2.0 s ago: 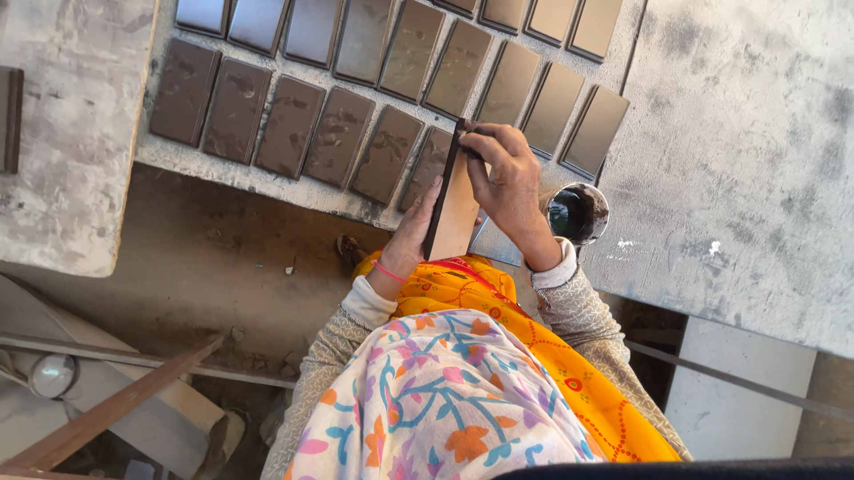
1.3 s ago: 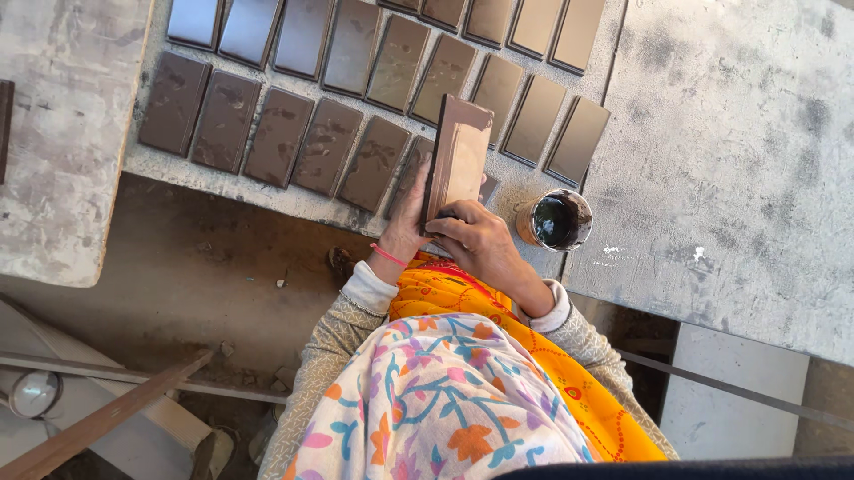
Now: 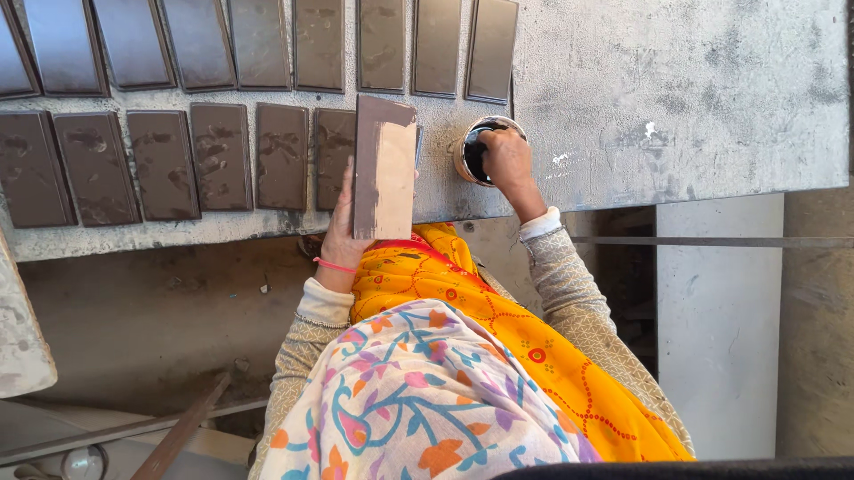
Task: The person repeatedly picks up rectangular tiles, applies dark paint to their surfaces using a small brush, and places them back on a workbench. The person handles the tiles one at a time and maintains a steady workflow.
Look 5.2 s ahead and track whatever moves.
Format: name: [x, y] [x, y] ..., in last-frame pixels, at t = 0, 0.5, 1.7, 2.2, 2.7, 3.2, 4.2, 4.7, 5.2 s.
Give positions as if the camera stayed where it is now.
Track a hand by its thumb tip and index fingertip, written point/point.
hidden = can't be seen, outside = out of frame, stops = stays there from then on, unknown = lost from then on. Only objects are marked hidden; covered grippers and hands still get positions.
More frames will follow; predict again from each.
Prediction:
rectangular brown tile: [384, 168] [394, 163] [438, 154] [423, 150] [432, 167] [431, 170] [421, 152] [427, 159] [423, 146]
small dark paint brush: [480, 141] [493, 139] [437, 173] [422, 182] [467, 114] [443, 110] [431, 204] [446, 140] [416, 222]
left hand: [349, 160]/[394, 152] [358, 153]/[403, 142] [409, 141]/[445, 145] [395, 142]/[432, 141] [402, 155]/[430, 154] [405, 159]/[432, 164] [390, 149]/[420, 146] [393, 154]/[421, 150] [386, 142]/[418, 141]
right hand: [488, 150]/[481, 138] [500, 152]/[496, 138] [449, 168]/[443, 152] [432, 188]/[422, 180] [483, 113]/[477, 102] [456, 115]/[451, 99] [442, 209]/[434, 199] [462, 148]/[452, 141] [424, 230]/[414, 218]

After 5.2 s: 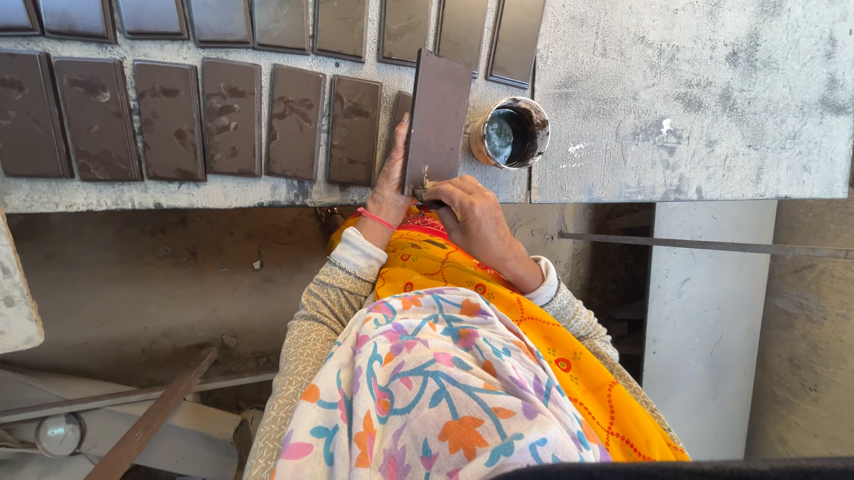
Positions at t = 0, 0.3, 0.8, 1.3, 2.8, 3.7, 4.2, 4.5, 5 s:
rectangular brown tile: [438, 125] [431, 127] [422, 123] [422, 128] [425, 135] [417, 126] [418, 125] [404, 123] [426, 140]
small dark paint brush: [430, 201] [450, 140] [404, 181] [416, 166] [432, 141] [397, 201] [408, 189] [466, 190] [448, 143]
left hand: [401, 119]/[432, 120] [397, 124]/[432, 121] [388, 128]/[419, 126] [394, 126]/[414, 122] [393, 127]/[428, 129] [382, 123]/[412, 125] [381, 122]/[414, 126] [370, 122]/[404, 118] [386, 135]/[414, 124]
right hand: [436, 210]/[428, 197] [455, 152]/[452, 136] [417, 179]/[410, 165] [432, 171]/[417, 157] [441, 151]/[431, 133] [404, 213]/[393, 201] [414, 209]/[401, 197] [470, 196]/[460, 185] [459, 142]/[452, 137]

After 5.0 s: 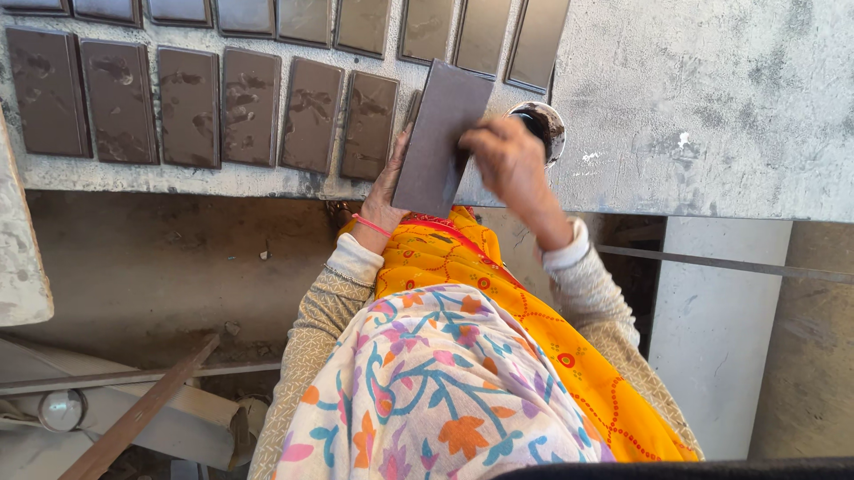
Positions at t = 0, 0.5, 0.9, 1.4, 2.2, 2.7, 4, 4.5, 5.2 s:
rectangular brown tile: [442, 140] [439, 141] [453, 140] [438, 156] [450, 142] [470, 147] [498, 133] hidden hidden
small dark paint brush: [464, 144] [461, 131] [429, 189] [529, 81] [549, 190] [557, 195] [646, 145] [421, 112] [58, 43]
small open paint can: [536, 133] [536, 133] [536, 133] [536, 133] [523, 142] [541, 146] [639, 104] [347, 65] outside
left hand: [402, 133]/[430, 124] [401, 135]/[429, 124] [422, 136]/[445, 129] [403, 146]/[432, 143] [449, 133]/[454, 121] [482, 135]/[469, 119] [53, 175]/outside outside outside
right hand: [475, 143]/[468, 138] [475, 136]/[464, 129] [445, 193]/[432, 181] [529, 81]/[530, 67] [559, 163]/[550, 179] [557, 171]/[556, 181] [649, 94]/[643, 102] [411, 78]/[412, 87] [2, 27]/[33, 34]

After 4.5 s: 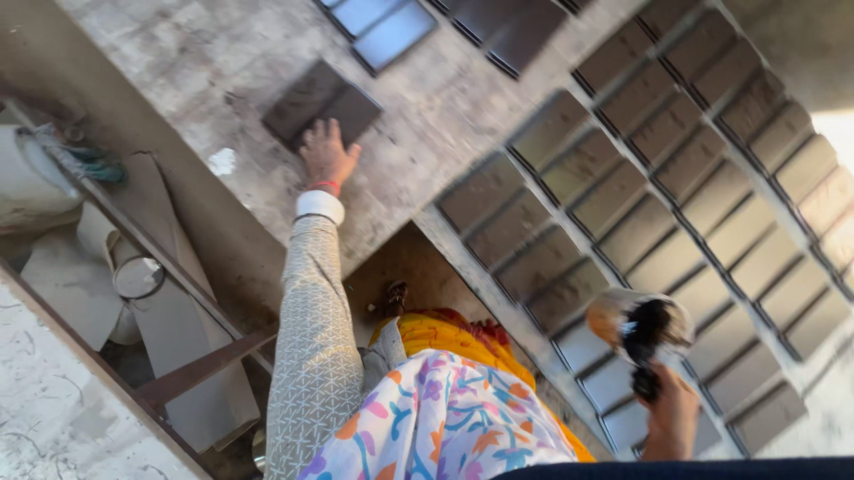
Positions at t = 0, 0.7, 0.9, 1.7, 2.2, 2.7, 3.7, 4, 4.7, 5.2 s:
rectangular brown tile: [342, 120] [337, 155] [339, 158] [327, 246] [304, 205] [320, 181] [362, 178] [370, 182] [354, 189] [345, 186]
small dark paint brush: [646, 383] [484, 159] [485, 157] [436, 117] [445, 123] [447, 109] [363, 205] [383, 190] [385, 136] [396, 135]
small open paint can: [640, 325] [433, 126] [434, 125] [415, 123] stops
left hand: [363, 140]/[333, 106] [386, 169]/[370, 125] [386, 167]/[368, 123] [304, 251]/[349, 231] [288, 209]/[334, 194] [309, 181]/[353, 168] [359, 177]/[392, 172] [366, 177]/[396, 172] [354, 186]/[393, 176] [347, 186]/[384, 177]
right hand: [660, 360]/[651, 361] [472, 134]/[476, 145] [477, 131]/[477, 143] [444, 114]/[433, 99] [450, 125]/[437, 111] [464, 112]/[452, 100] [381, 224]/[364, 213] [388, 189]/[375, 180] [395, 136]/[390, 127] [400, 135]/[399, 122]

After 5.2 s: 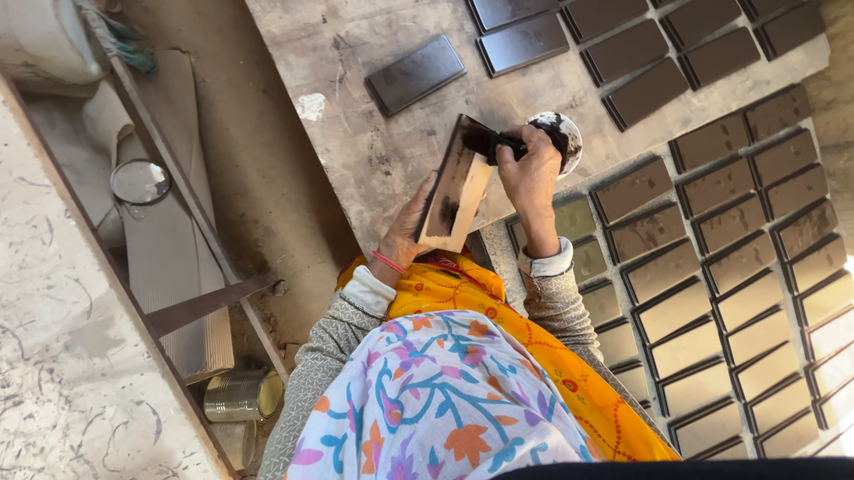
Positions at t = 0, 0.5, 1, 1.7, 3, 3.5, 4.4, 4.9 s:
rectangular brown tile: [456, 184] [448, 175] [449, 156] [457, 176] [449, 158] [445, 148] [412, 128] [420, 128]
small dark paint brush: [502, 144] [485, 107] [432, 194] [491, 130] [455, 193] [461, 209] [483, 198] [439, 209]
left hand: [431, 176]/[466, 179] [426, 166]/[460, 167] [424, 148]/[447, 150] [434, 168]/[456, 171] [418, 153]/[445, 154] [414, 145]/[434, 130] [380, 124]/[401, 107] [386, 140]/[406, 127]
right hand: [506, 146]/[510, 132] [482, 110]/[479, 95] [441, 198]/[431, 186] [489, 144]/[483, 133] [468, 192]/[457, 185] [461, 211]/[455, 199] [479, 197]/[477, 185] [437, 213]/[430, 201]

